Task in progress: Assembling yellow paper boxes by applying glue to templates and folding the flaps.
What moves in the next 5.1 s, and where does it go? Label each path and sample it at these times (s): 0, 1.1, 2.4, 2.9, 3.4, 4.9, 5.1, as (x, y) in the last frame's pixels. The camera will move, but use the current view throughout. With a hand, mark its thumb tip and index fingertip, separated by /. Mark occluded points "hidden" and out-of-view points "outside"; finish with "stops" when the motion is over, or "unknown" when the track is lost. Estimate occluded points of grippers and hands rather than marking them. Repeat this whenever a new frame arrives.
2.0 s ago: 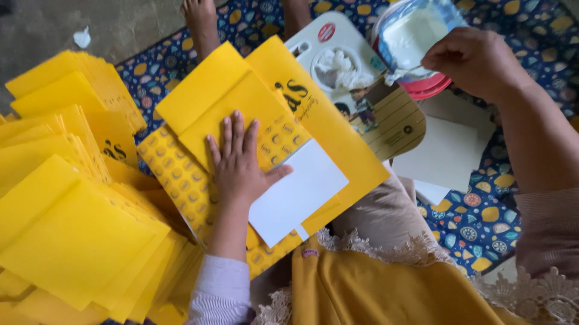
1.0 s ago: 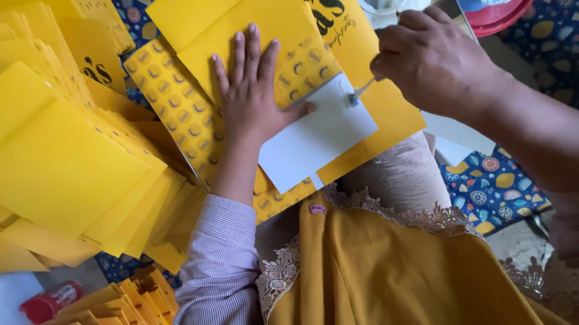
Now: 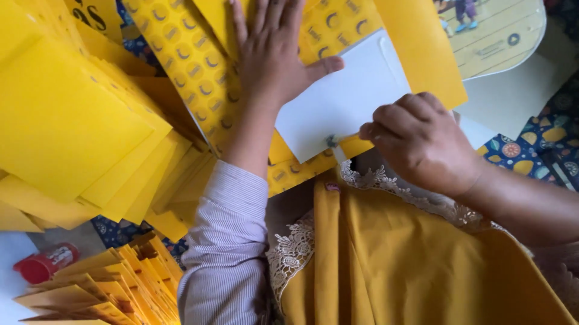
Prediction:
thin glue brush: (347, 137) (283, 123) (321, 154) (413, 107) (397, 36) (420, 91) (416, 33)
left hand: (351, 66)/outside (307, 25)/outside (323, 55)/outside (338, 67)/outside (338, 77)/outside (340, 76)/outside (343, 75)/outside
right hand: (372, 133)/(370, 128) (300, 117)/(304, 111) (348, 166)/(336, 149) (446, 108)/(445, 111) (426, 27)/(433, 28) (466, 64)/(463, 74) (453, 10)/(451, 12)

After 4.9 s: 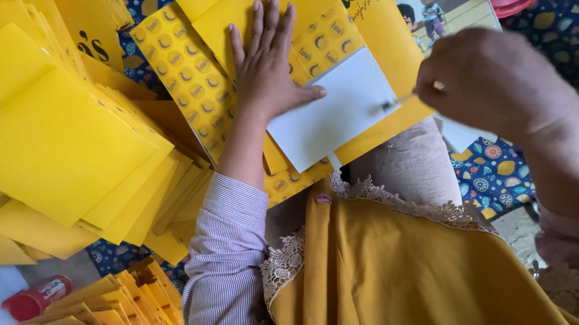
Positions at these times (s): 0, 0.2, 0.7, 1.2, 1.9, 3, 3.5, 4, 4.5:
thin glue brush: (401, 100) (390, 49) (396, 79) (411, 74) (410, 93) (398, 98) (374, 123) (312, 169) (323, 163)
left hand: (326, 91)/(291, 7) (329, 90)/(290, 6) (326, 89)/(290, 6) (329, 89)/(290, 8) (327, 88)/(290, 10) (326, 91)/(287, 12) (326, 85)/(287, 15) (319, 65)/(284, 14) (317, 74)/(287, 7)
right hand: (439, 73)/(437, 83) (421, 27)/(419, 29) (431, 52)/(432, 62) (453, 50)/(463, 62) (451, 77)/(451, 81) (432, 81)/(430, 87) (401, 119)/(409, 125) (326, 168)/(332, 167) (354, 155)/(348, 157)

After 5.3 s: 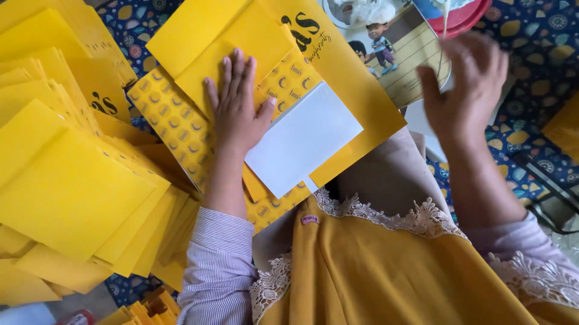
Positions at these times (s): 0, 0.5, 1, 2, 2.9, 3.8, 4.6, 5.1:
small white tissue wad: (380, 13) (380, 13) (380, 13) (380, 13) (380, 13) (350, 87) (371, 115) (320, 66)
left hand: (271, 98)/(251, 58) (279, 100)/(262, 63) (232, 54)/(240, 40) (259, 115)/(227, 36) (266, 115)/(236, 81) stops
right hand: (423, 70)/(441, 44) (335, 198)/(333, 158) (296, 176)/(275, 115) (257, 125)/(244, 80) (303, 55)/(301, 31) (359, 87)/(355, 77) (378, 118)/(379, 103) (329, 72)/(323, 57)

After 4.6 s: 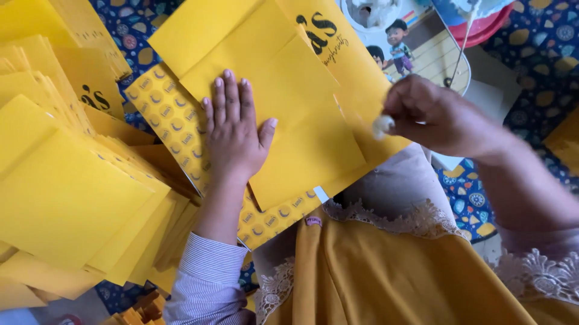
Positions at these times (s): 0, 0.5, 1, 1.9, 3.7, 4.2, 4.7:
yellow paper box template: (262, 95) (260, 92) (259, 91) (262, 95) (269, 105) (269, 112) (266, 109)
small white tissue wad: (383, 126) (331, 70) (339, 78) (290, 134) hidden (396, 37) (396, 37)
left hand: (272, 117)/(241, 80) (272, 118)/(242, 81) (272, 116)/(241, 80) (260, 111)/(238, 76) (288, 156)/(265, 121) (290, 163)/(270, 136) (290, 164)/(252, 133)
right hand: (390, 129)/(392, 115) (340, 78)/(335, 62) (352, 72)/(341, 73) (308, 133)/(291, 123) (411, 50)/(383, 31) (250, 168)/(221, 99) (272, 128)/(255, 72)

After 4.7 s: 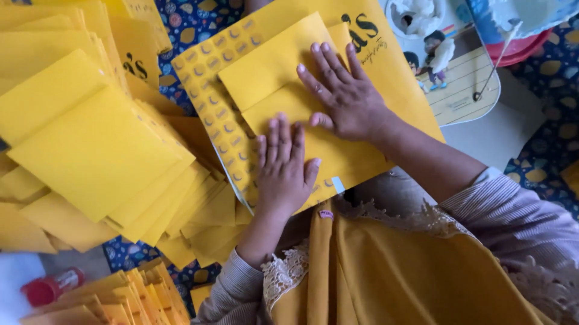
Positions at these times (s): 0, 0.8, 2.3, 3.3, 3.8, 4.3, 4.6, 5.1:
yellow paper box template: (306, 104) (303, 108) (302, 107) (300, 106) (302, 104) (297, 108) stops
left hand: (317, 160)/(287, 124) (279, 139)/(218, 117) (282, 136)/(242, 114) (274, 135)/(240, 113) (274, 121)/(222, 107) (277, 132)/(226, 105) (263, 142)/(231, 107) (265, 139)/(250, 111)
right hand: (309, 122)/(302, 67) (299, 131)/(305, 63) (357, 86)/(352, 73) (343, 104)/(351, 69) (342, 103)/(353, 67) (337, 107)/(349, 69) (336, 106)/(349, 68) (319, 119)/(330, 69)

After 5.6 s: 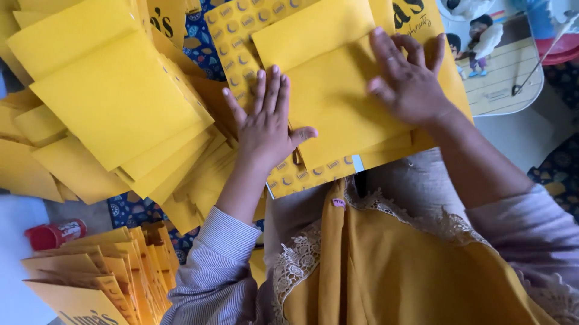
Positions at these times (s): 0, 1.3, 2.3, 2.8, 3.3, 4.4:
yellow paper box template: (330, 81) (342, 72) (349, 73) (363, 73) (351, 73) (335, 67)
left hand: (316, 126)/(282, 75) (336, 140)/(294, 99) (296, 171)/(277, 109) (346, 157)/(291, 105) (315, 156)/(256, 112) (337, 105)/(319, 67)
right hand: (373, 79)/(379, 34) (363, 109)/(381, 46) (425, 129)/(442, 81) (431, 126)/(446, 81) (426, 132)/(453, 88) (328, 123)/(348, 55)

